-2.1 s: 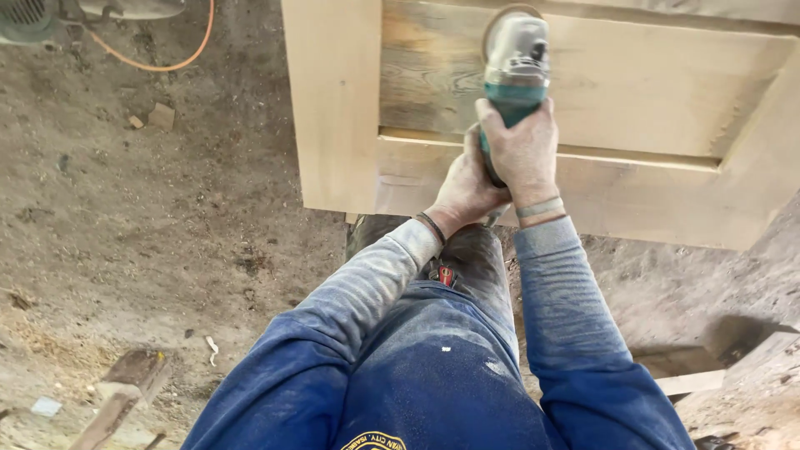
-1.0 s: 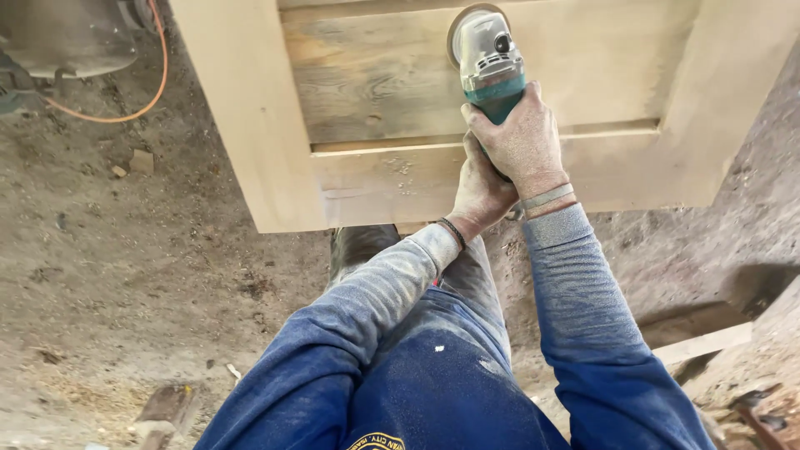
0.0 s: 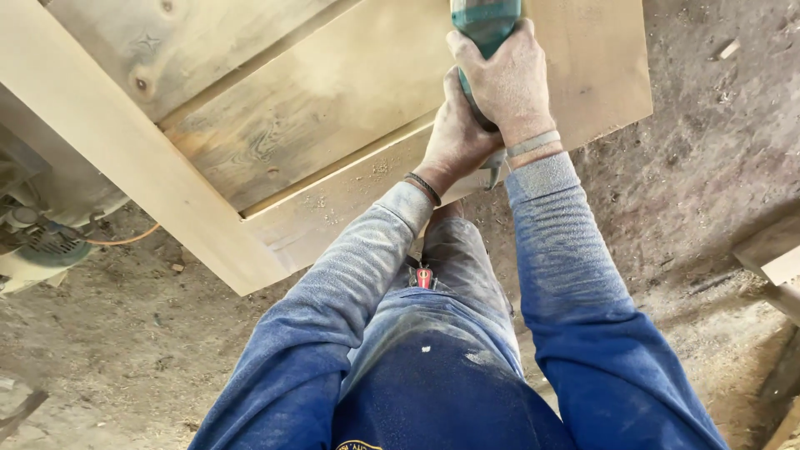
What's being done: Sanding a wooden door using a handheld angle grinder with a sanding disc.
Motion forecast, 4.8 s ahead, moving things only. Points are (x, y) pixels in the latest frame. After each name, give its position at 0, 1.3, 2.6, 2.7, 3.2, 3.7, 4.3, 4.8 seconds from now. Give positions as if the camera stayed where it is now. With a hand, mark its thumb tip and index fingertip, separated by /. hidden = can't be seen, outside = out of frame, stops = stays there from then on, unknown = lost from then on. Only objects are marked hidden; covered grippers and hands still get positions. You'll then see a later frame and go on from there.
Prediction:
teal and silver angle grinder: (485, 15) (447, 48) (445, 64) (435, 39) (391, 122) (501, 98) (438, 130) (370, 163)
left hand: (524, 126)/(467, 66) (498, 102)/(437, 35) (503, 116)/(440, 55) (489, 127)/(425, 71) (459, 183)/(404, 153) (517, 196)/(474, 133) (466, 218)/(424, 163) (414, 240)/(372, 201)
right hand: (456, 40)/(504, 30) (463, 27)/(468, 32) unknown

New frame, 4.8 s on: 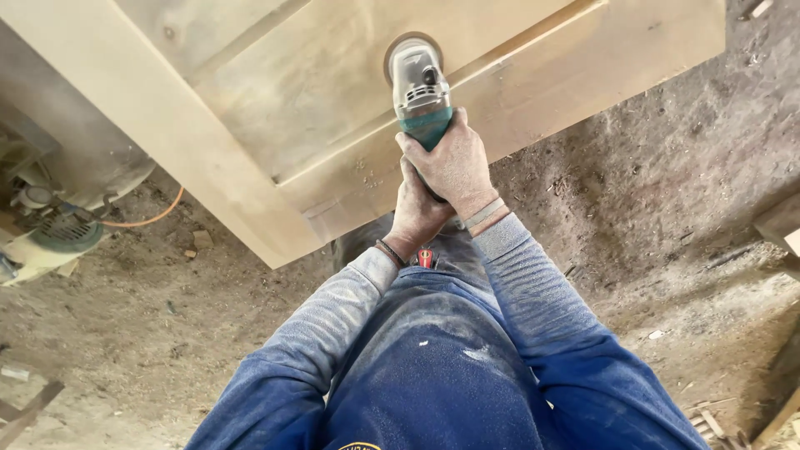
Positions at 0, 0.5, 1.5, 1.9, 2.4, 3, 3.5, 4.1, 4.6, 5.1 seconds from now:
teal and silver angle grinder: (422, 110) (328, 143) outside (346, 90) (441, 23) outside outside outside (418, 26) outside
left hand: (471, 194)/(421, 155) (397, 184)/(389, 165) (543, 109)/(481, 52) (424, 160)/(375, 136) (494, 124)/(437, 82) outside (573, 10)/outside (458, 88)/(394, 45) (481, 126)/(426, 83) (538, 88)/(489, 20)
right hand: (399, 139)/(442, 123) (334, 178)/(368, 133) (475, 22)/(513, 10) (332, 127)/(379, 97) (419, 67)/(463, 49) outside outside (362, 14)/outside (403, 68)/(442, 49) outside

